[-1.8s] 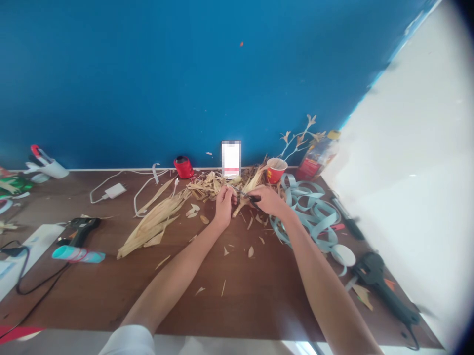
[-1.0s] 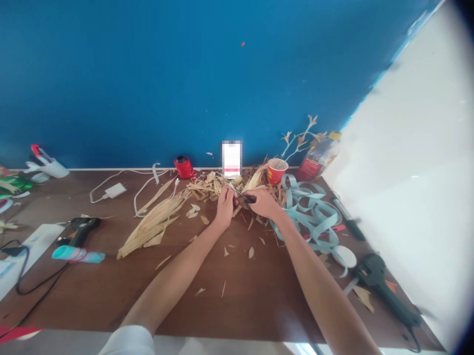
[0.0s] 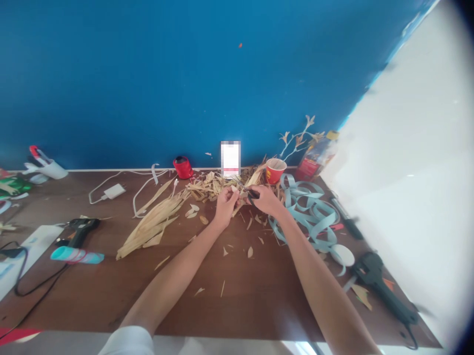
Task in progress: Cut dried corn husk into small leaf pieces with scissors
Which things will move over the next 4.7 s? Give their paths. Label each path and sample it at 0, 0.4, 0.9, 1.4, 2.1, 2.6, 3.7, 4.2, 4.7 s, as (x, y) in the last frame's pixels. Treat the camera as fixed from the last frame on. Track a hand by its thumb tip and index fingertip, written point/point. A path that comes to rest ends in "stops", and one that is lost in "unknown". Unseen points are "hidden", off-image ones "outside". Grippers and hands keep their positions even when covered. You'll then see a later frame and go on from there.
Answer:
black-handled scissors: (250, 193) (248, 195) (250, 193) (251, 191) (257, 187) (254, 190) (252, 187) stops
long dried corn husk: (252, 182) (252, 182) (252, 182) (252, 182) (248, 187) (248, 187) (248, 185) (247, 188) (247, 196)
left hand: (239, 191)/(236, 193) (237, 190)/(236, 192) (235, 189)/(234, 191) (237, 191)/(236, 193) (244, 196)/(243, 195) (240, 198)/(241, 198) (244, 196)/(247, 193) stops
right hand: (247, 199)/(243, 191) (247, 201)/(243, 194) (247, 198)/(244, 195) (245, 198)/(242, 189) (248, 188)/(250, 182) (245, 191)/(248, 184) (250, 195)/(249, 176) stops

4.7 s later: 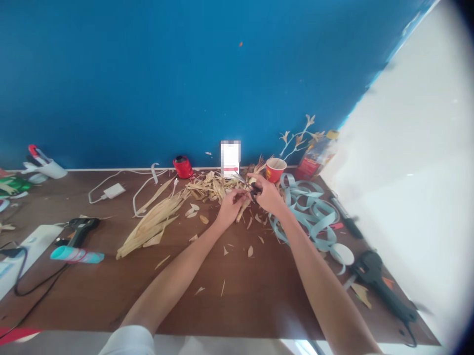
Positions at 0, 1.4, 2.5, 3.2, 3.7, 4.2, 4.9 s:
black-handled scissors: (251, 186) (253, 186) (253, 186) (250, 194) stops
long dried corn husk: (247, 195) (247, 192) (247, 191) (250, 185) stops
left hand: (245, 196)/(247, 193) (247, 197)/(243, 196) (246, 196)/(243, 197) (236, 190)/(237, 193) stops
right hand: (253, 195)/(248, 174) (249, 195)/(247, 178) (249, 195)/(247, 179) (252, 201)/(246, 193) (253, 202)/(245, 196) (251, 202)/(244, 198) (258, 201)/(248, 199)

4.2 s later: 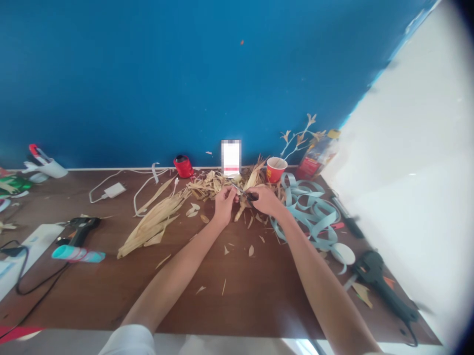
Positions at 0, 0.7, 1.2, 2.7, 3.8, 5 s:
black-handled scissors: (247, 195) (250, 195) (254, 192) (252, 194) (258, 186) (259, 181)
long dried corn husk: (250, 183) (250, 183) (250, 183) (250, 183) (247, 192) (247, 193)
right hand: (252, 202)/(245, 197) (259, 200)/(249, 199) (260, 199)/(250, 194) (258, 201)/(247, 196) (253, 192)/(250, 184) (254, 188)/(255, 169)

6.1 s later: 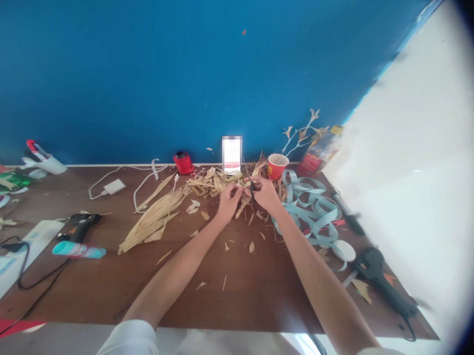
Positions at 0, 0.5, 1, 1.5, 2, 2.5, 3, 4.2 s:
black-handled scissors: (253, 184) (250, 191) (248, 192) (248, 192) stops
long dried corn husk: (247, 189) (252, 180) stops
right hand: (245, 191)/(244, 180) (253, 198)/(245, 192) (255, 199)/(247, 196) (256, 199)/(248, 197) (256, 198)/(248, 197) (257, 196)/(248, 189) stops

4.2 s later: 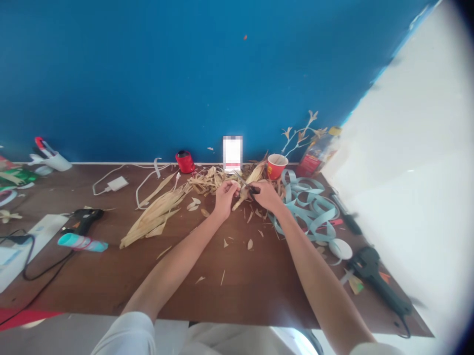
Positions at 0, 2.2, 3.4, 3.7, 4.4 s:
black-handled scissors: (250, 188) (255, 175) (247, 175) stops
long dried corn husk: (253, 177) (249, 189) stops
right hand: (253, 194)/(246, 189) (251, 183)/(246, 172) (245, 187)/(239, 174) (243, 190)/(237, 176) (248, 186)/(240, 175)

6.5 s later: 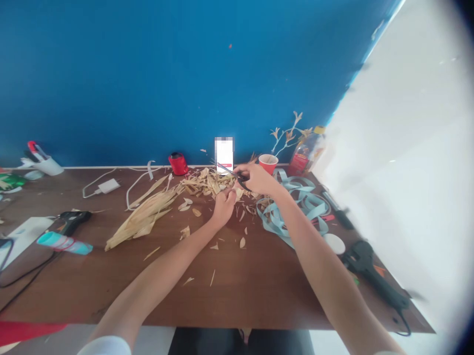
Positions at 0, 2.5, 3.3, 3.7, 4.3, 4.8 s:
black-handled scissors: (237, 176) (234, 181) (236, 180) (226, 186) (244, 186) (243, 189)
long dried corn husk: (238, 188) (238, 193) (238, 191) (246, 173) stops
right hand: (241, 185)/(230, 175) (243, 188)/(227, 179) (239, 191)/(227, 179) (234, 194)/(223, 185) (238, 192)/(239, 180) (243, 195)/(243, 182)

